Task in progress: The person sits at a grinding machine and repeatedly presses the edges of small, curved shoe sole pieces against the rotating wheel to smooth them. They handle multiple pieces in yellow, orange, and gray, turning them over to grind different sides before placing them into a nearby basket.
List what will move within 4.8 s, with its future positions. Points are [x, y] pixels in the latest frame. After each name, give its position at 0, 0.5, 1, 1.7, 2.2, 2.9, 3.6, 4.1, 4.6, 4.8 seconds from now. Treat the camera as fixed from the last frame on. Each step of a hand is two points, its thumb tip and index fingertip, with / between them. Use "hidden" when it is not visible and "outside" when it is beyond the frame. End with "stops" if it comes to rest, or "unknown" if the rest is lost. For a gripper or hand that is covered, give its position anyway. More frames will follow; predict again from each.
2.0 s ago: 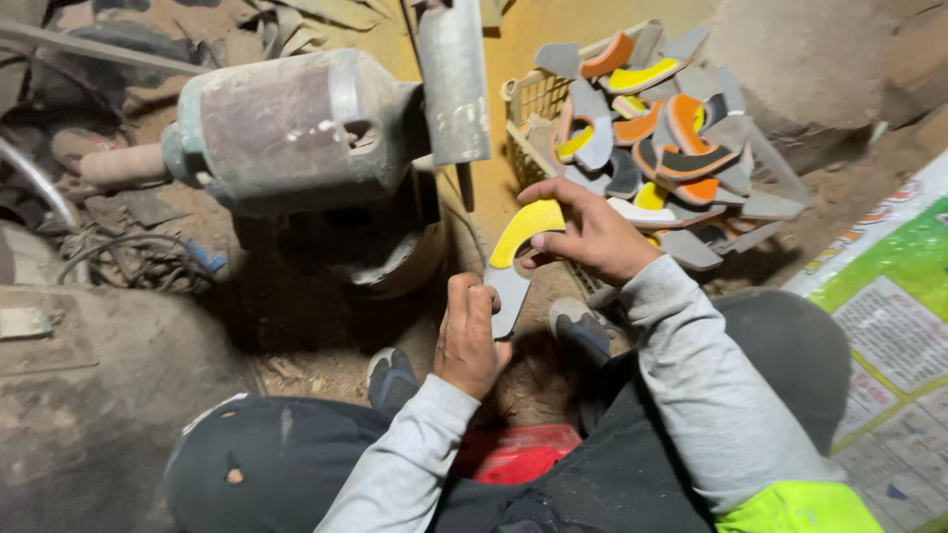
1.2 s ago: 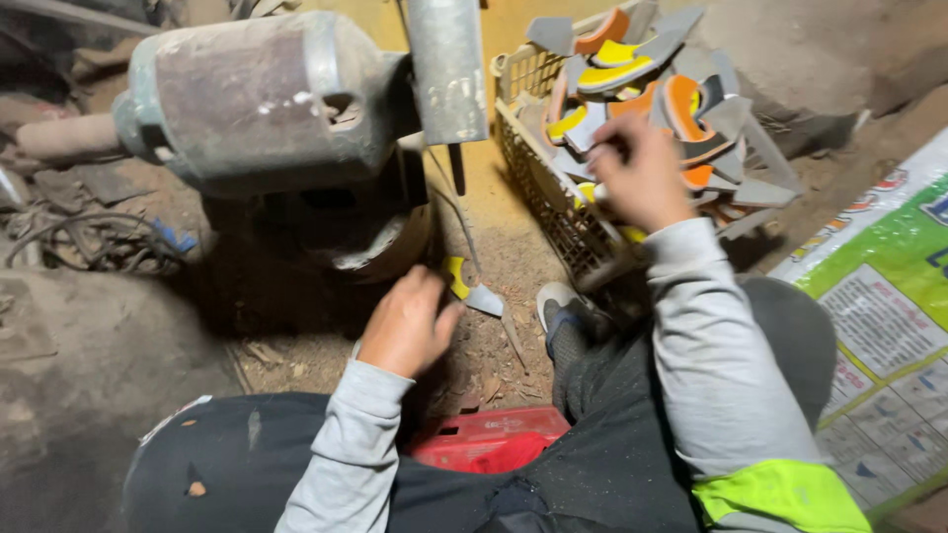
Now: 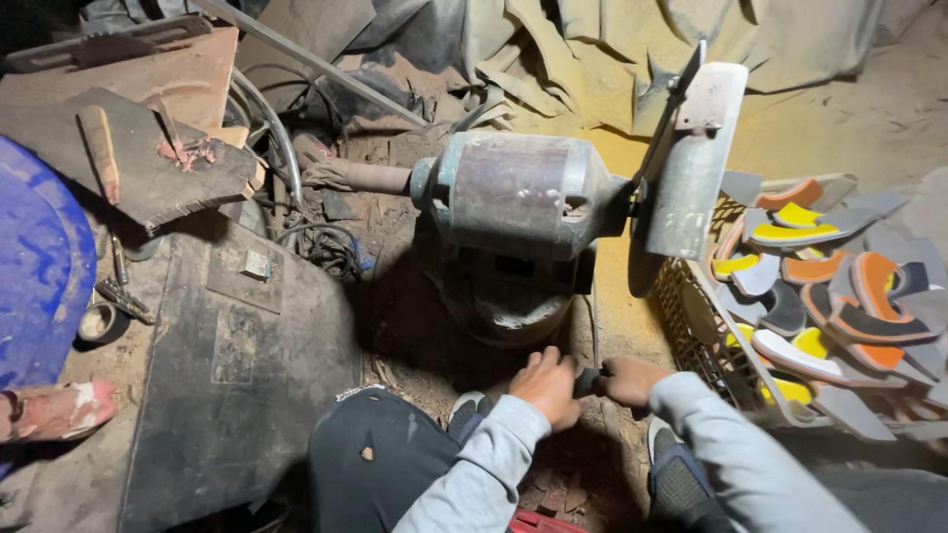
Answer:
yellow and gray curved sole piece: [588, 382] [618, 388] [681, 311] [659, 290] [655, 288] [647, 296] [646, 319] [645, 306] [671, 315] [671, 323]
left hand: [581, 406]/[567, 372] [607, 413]/[596, 394] [668, 400]/[647, 373] [706, 369]/[714, 374] [710, 360]/[718, 375] [706, 377]/[714, 385] [655, 381]/[645, 377] [646, 358]/[630, 333] [663, 366]/[640, 328] [686, 397]/[665, 375]
right hand: [587, 383]/[597, 380] [651, 392]/[637, 348] [684, 321]/[687, 310] [656, 271]/[653, 256] [649, 266]/[646, 260] [648, 274]/[643, 263] [659, 293]/[654, 278] [655, 296]/[664, 269] [668, 307]/[676, 285] [657, 320]/[680, 291]

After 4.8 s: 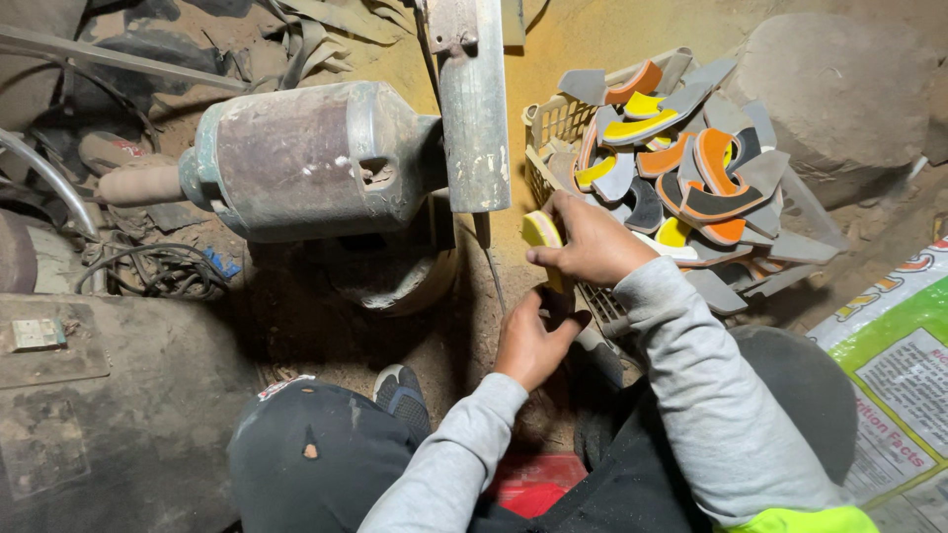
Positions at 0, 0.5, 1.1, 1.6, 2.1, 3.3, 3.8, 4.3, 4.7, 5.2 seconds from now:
yellow and gray curved sole piece: [550, 252] [526, 242] [520, 238] [520, 239] [527, 259] [513, 257] [510, 252] [509, 250] [509, 250] [516, 259]
left hand: [577, 320]/[557, 303] [603, 289]/[591, 269] [602, 293]/[595, 273] [573, 315]/[579, 299] [564, 308]/[568, 291] [523, 289]/[531, 295] [513, 276]/[525, 288] [512, 267]/[524, 277] [510, 266]/[522, 278] [549, 309]/[553, 296]
right hand: [531, 256]/[548, 218] [524, 255]/[517, 225] [521, 250]/[520, 208] [515, 242]/[527, 219] [518, 233]/[518, 208] [514, 227]/[512, 197] [519, 222]/[517, 190] [516, 215]/[519, 188] [510, 213]/[516, 188] [519, 246]/[508, 202]

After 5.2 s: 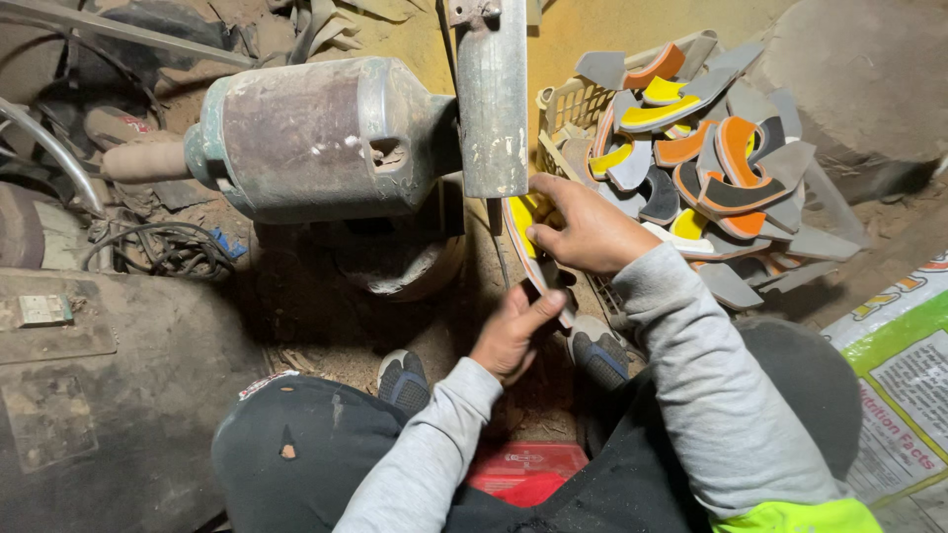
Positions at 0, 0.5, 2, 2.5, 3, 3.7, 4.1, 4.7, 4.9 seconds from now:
yellow and gray curved sole piece: [526, 247] [584, 283] [522, 227] [524, 228] [522, 238] [517, 228] [517, 226] [513, 227] [518, 233]
left hand: [558, 299]/[562, 286] [586, 335]/[565, 308] [613, 287]/[622, 265] [600, 295]/[610, 264] [567, 293]/[582, 264] [530, 268]/[543, 250] [530, 253]/[542, 234] [533, 268]/[548, 247] [546, 283]/[558, 260]
right hand: [530, 234]/[520, 188] [595, 267]/[563, 248] [531, 232]/[537, 205] [529, 222]/[539, 197] [524, 203]/[540, 179] [525, 176]/[545, 170] [526, 166]/[546, 163] [525, 175]/[545, 170] [522, 190]/[541, 178]

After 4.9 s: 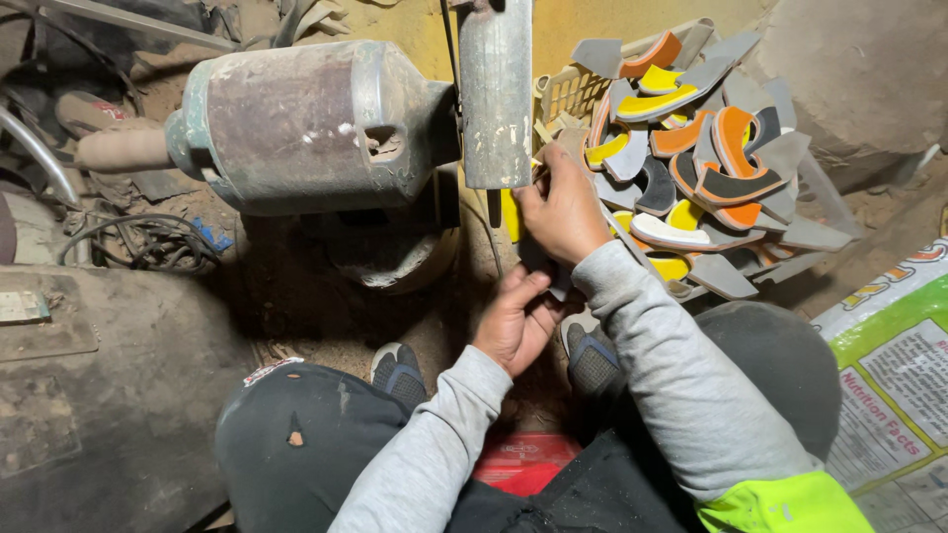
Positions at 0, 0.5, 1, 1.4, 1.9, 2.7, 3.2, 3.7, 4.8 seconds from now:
yellow and gray curved sole piece: [514, 225] [550, 251] [542, 232] [518, 218] [519, 214] [537, 268] [543, 248] [518, 219] [550, 266]
left hand: [543, 276]/[554, 252] [559, 302]/[557, 290] [552, 286]/[540, 269] [546, 257]/[551, 260] [540, 226]/[546, 236] [601, 305]/[613, 307] [551, 295]/[544, 294] [543, 243]/[553, 249] [571, 305]/[560, 323]
right hand: [518, 180]/[538, 169] [568, 232]/[557, 225] [564, 214]/[556, 205] [521, 187]/[538, 166] [516, 169]/[533, 142] [528, 243]/[525, 208] [559, 232]/[554, 218] [525, 170]/[535, 161] [558, 262]/[533, 236]

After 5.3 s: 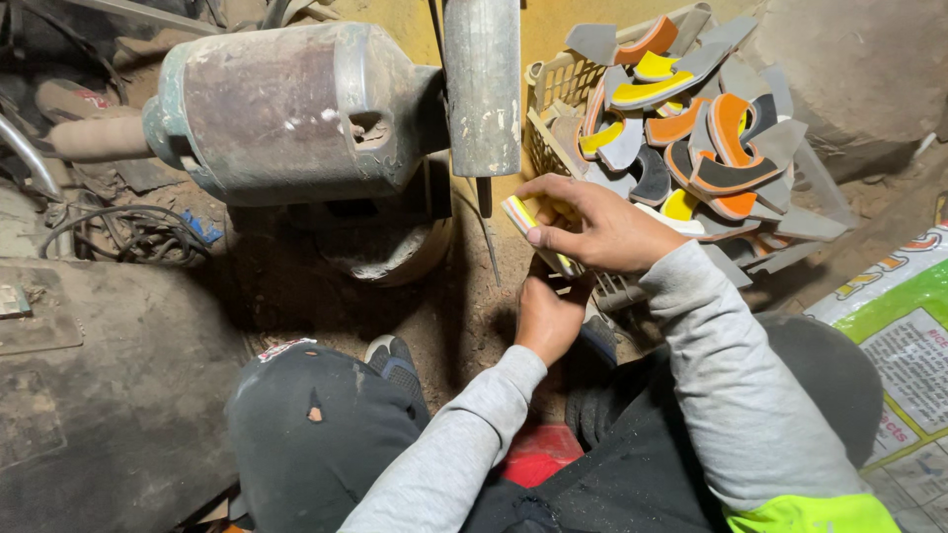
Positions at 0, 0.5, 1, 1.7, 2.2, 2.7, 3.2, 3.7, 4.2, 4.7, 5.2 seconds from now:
yellow and gray curved sole piece: [539, 237] [522, 219] [514, 206] [518, 223] [517, 215] [513, 218] [554, 246] [525, 207] [518, 209] [525, 206] [512, 199]
left hand: [591, 278]/[573, 271] [606, 263]/[588, 243] [596, 276]/[594, 261] [547, 258]/[559, 275] [521, 222]/[535, 248] [542, 274]/[560, 270] [569, 300]/[550, 285] [587, 279]/[590, 280] [583, 274]/[592, 272] [508, 256]/[500, 243] [501, 243]/[490, 236]
right hand: [529, 239]/[519, 200] [523, 230]/[507, 194] [516, 214]/[520, 189] [517, 187]/[516, 162] [507, 167]/[521, 158] [521, 190]/[527, 155] [568, 213]/[552, 203] [528, 196]/[522, 190] [523, 193]/[517, 172] [527, 207]/[537, 163] [519, 193]/[529, 142]

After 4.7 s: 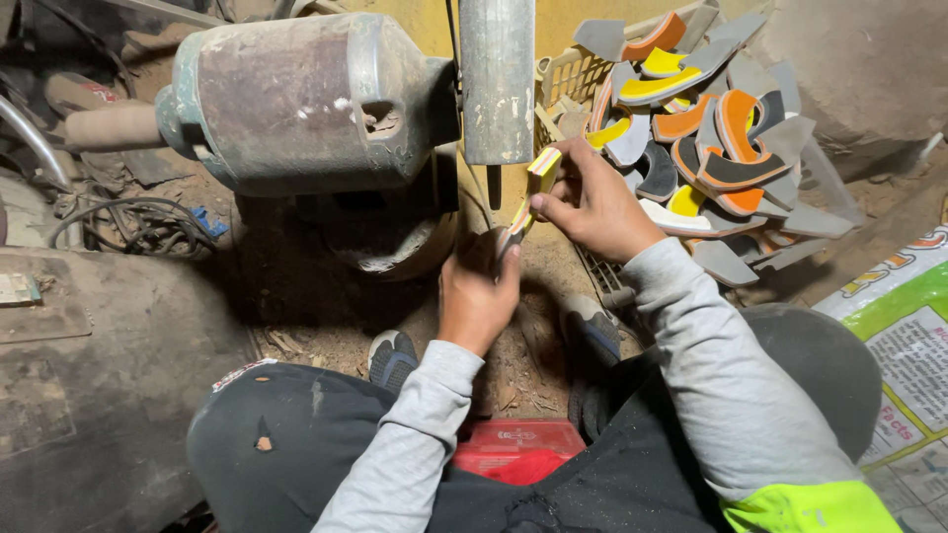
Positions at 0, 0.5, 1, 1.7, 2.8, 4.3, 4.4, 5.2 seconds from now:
yellow and gray curved sole piece: [532, 200] [519, 193] [518, 192] [511, 198] [502, 215] [511, 204] [511, 204] [503, 207]
left hand: [515, 250]/[506, 237] [508, 236]/[497, 229] [508, 233]/[497, 225] [498, 238]/[490, 226] [447, 258]/[451, 260] [502, 245]/[493, 231] [502, 243]/[493, 229] [465, 260]/[465, 250]
right hand: [534, 202]/[545, 157] [527, 187]/[537, 136] [526, 182]/[538, 130] [520, 185]/[537, 130] [505, 214]/[521, 178] [520, 186]/[531, 128] [519, 183]/[531, 127] [512, 199]/[527, 158]

